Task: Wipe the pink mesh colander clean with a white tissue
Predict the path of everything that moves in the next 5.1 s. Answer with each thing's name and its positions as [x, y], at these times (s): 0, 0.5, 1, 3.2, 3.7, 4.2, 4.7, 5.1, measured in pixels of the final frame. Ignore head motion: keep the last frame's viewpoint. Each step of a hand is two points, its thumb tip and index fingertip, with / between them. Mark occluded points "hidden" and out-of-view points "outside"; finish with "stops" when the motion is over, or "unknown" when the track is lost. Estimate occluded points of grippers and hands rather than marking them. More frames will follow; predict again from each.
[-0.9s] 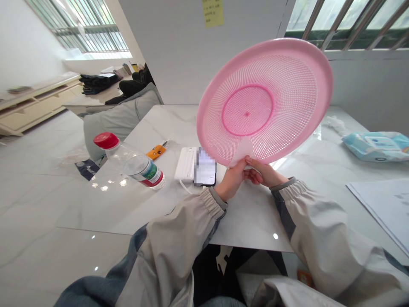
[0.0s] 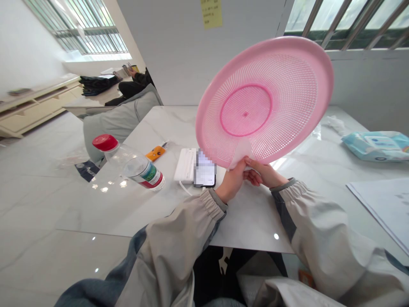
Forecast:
pink mesh colander: [262, 103] [244, 99] [207, 102] hidden [281, 115] [250, 115] [236, 104] [270, 107]
white tissue: [242, 153] [242, 150] [234, 148] [253, 151] [253, 154] [247, 151] [244, 145] [251, 152]
left hand: [249, 153]/[258, 172] [238, 148]/[252, 165] [229, 147]/[238, 167] unknown
right hand: [245, 157]/[250, 176] [255, 145]/[249, 154] [242, 157]/[241, 173] [268, 144]/[267, 141] [267, 145]/[263, 142] [263, 152]/[259, 145] [245, 152]/[240, 165] [250, 153]/[247, 145]

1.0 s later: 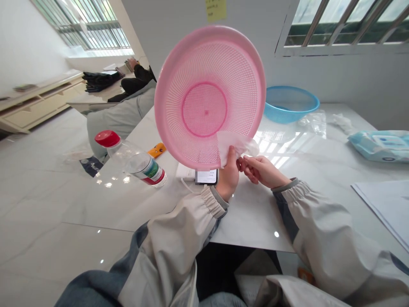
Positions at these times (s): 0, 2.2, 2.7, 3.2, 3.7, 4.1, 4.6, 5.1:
pink mesh colander: [210, 98] hidden [286, 112] [253, 112] [239, 101] [274, 103] [280, 110] [283, 108]
white tissue: [236, 146] [255, 149] [256, 152] [250, 149] [247, 143] [253, 150] [258, 150] [264, 148]
right hand: [244, 155]/[242, 171] [271, 142]/[270, 139] [270, 143]/[266, 140] [266, 150]/[262, 143] [247, 150]/[242, 163] [253, 151]/[250, 143] [268, 142]/[267, 139] [274, 138]/[274, 135]

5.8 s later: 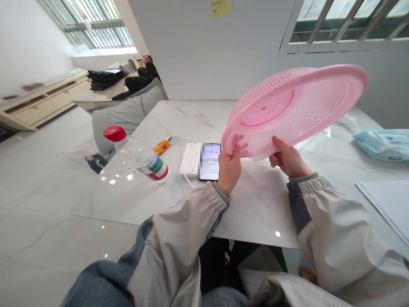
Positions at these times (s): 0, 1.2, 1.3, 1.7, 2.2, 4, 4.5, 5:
pink mesh colander: [291, 107] [314, 92] [319, 92] [319, 98] [312, 102] [264, 128] [262, 129] [255, 137]
white tissue: [265, 148] [271, 138] [273, 136] [275, 136] [273, 136] hidden [305, 142] hidden
left hand: [239, 141]/[243, 136] [248, 149]/[243, 142] [252, 152]/[251, 148] [266, 158]/[270, 165] [264, 159]/[269, 166] [258, 158]/[276, 180] [244, 144]/[262, 177] [280, 170]/[277, 186]
right hand: [271, 136]/[273, 150] [273, 141]/[268, 140] stops

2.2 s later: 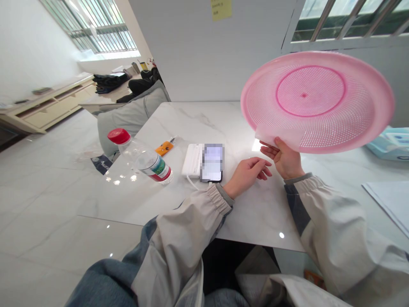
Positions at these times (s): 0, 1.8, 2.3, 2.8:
pink mesh colander: [316, 101] [267, 129] [264, 129] [257, 138]
white tissue: [276, 136] hidden [308, 142] hidden
left hand: [267, 160]/[271, 167] [260, 159]/[279, 181] [246, 145]/[264, 178] [283, 171]/[280, 187]

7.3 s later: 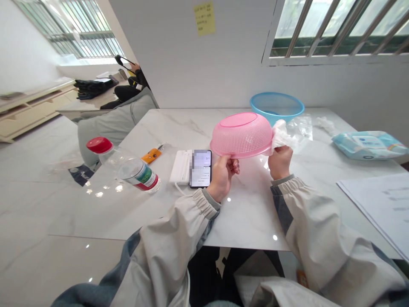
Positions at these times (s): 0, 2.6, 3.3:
pink mesh colander: [243, 136] [257, 130] [253, 133]
left hand: [233, 154]/[231, 162] [258, 167]/[257, 182] [262, 172]/[260, 182]

